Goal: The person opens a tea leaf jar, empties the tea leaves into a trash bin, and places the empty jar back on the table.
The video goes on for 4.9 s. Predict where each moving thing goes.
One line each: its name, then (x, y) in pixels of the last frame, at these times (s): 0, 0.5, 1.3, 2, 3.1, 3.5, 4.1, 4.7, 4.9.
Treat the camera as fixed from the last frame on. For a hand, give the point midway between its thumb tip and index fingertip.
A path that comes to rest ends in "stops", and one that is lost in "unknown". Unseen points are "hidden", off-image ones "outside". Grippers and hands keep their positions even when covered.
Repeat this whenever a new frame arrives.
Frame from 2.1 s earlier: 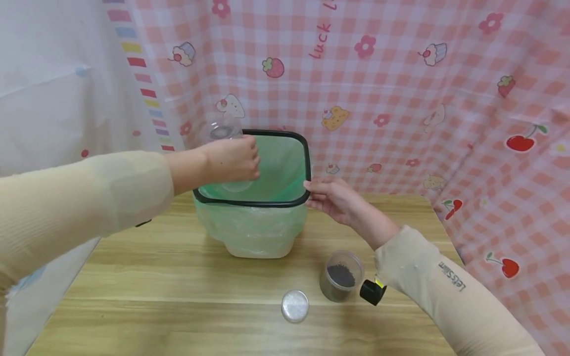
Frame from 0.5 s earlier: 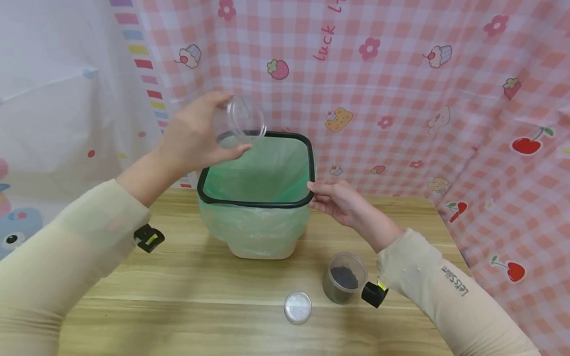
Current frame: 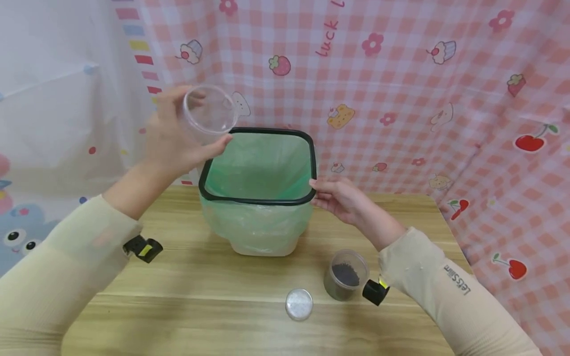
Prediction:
small empty clear jar: (205, 119) (163, 134) (159, 177) (167, 212) (189, 249) (194, 255) stops
left hand: (214, 117) (174, 128) (168, 170) (176, 204) (195, 239) (200, 245) (204, 249) stops

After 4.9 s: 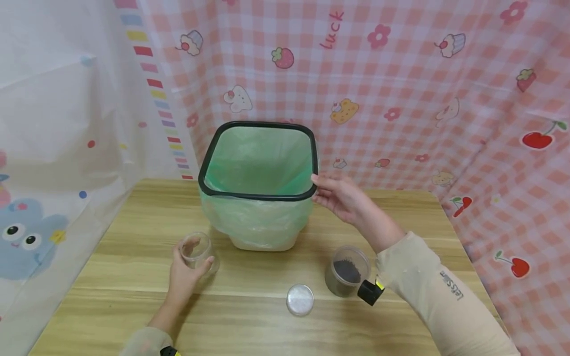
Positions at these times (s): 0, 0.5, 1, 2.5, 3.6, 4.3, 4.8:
clear jar of tea leaves: (346, 274) (346, 274) (346, 274) (346, 274) (341, 273) (341, 272) (333, 269)
left hand: (205, 246) (205, 244) (202, 247) (276, 266) (333, 268) (336, 267) (331, 265)
right hand: (309, 178) (310, 177) (315, 180) (335, 243) (340, 253) (340, 254) (334, 251)

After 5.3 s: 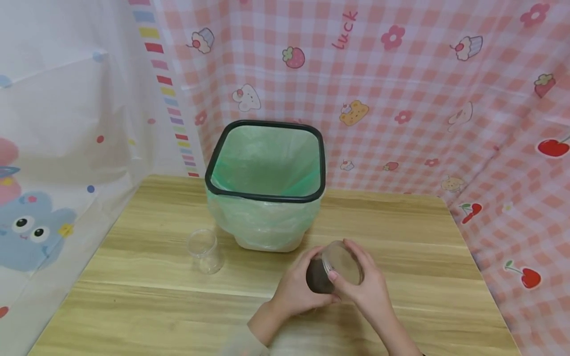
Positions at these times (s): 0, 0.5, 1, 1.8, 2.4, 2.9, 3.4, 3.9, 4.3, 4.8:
clear jar of tea leaves: (330, 271) (328, 267) (328, 271) (322, 274) (314, 263) (316, 268) (315, 274) (315, 279) (313, 266) (315, 269)
clear plastic lid: (343, 264) (346, 261) (347, 264) (339, 271) (327, 256) (331, 263) (332, 270) (334, 276) (327, 260) (330, 264)
left hand: (330, 268) (328, 264) (329, 269) (322, 271) (311, 261) (313, 267) (314, 271) (314, 275) (310, 266) (312, 267)
right hand: (333, 251) (336, 249) (334, 252) (328, 260) (330, 250) (324, 255) (325, 263) (327, 268) (332, 248) (324, 252)

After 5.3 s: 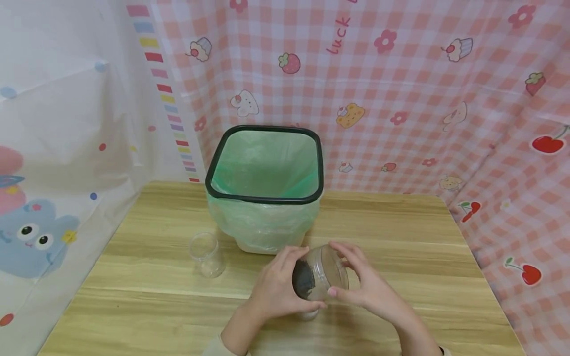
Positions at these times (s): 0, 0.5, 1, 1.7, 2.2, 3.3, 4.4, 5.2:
right hand: (324, 261) (328, 269) (331, 248) (323, 258) (326, 273) (325, 256) (328, 274) (326, 257)

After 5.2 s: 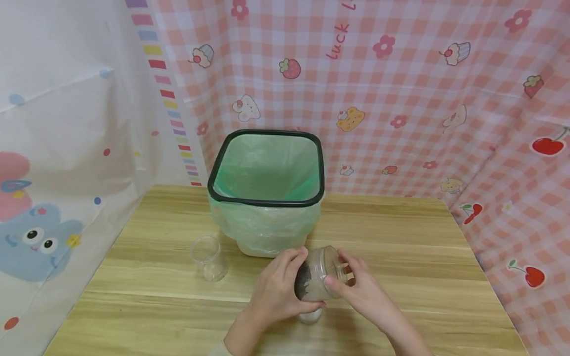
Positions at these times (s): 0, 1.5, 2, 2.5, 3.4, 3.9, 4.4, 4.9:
clear jar of tea leaves: (317, 276) (315, 273) (315, 276) (315, 280) (307, 276) (296, 276) (293, 276) (291, 275)
clear plastic lid: (334, 271) (333, 270) (332, 273) (335, 277) (348, 274) (351, 277) (353, 283) (354, 289)
left hand: (314, 274) (312, 273) (311, 275) (313, 279) (304, 274) (294, 274) (290, 273) (289, 273)
right hand: (327, 259) (324, 259) (324, 263) (327, 269) (341, 266) (341, 269) (343, 275) (346, 281)

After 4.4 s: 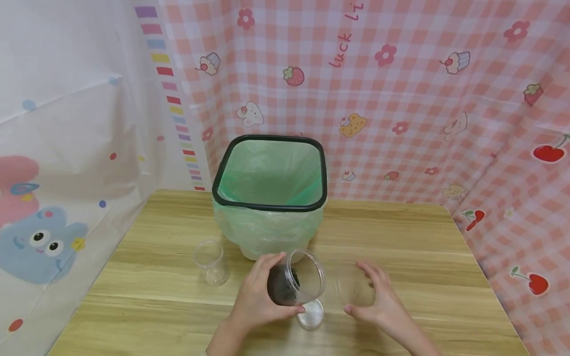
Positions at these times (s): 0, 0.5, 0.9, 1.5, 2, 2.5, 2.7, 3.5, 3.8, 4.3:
clear jar of tea leaves: (296, 280) (294, 279) (293, 278) (291, 278) (290, 278) (289, 278) (289, 278) (285, 279) (284, 278) (277, 277)
clear plastic lid: (355, 288) (357, 294) (356, 301) (354, 308) (355, 309) stops
right hand: (345, 279) (348, 286) (348, 294) (347, 300) (346, 302) (346, 303) (346, 304) (347, 300) (349, 278) (343, 240)

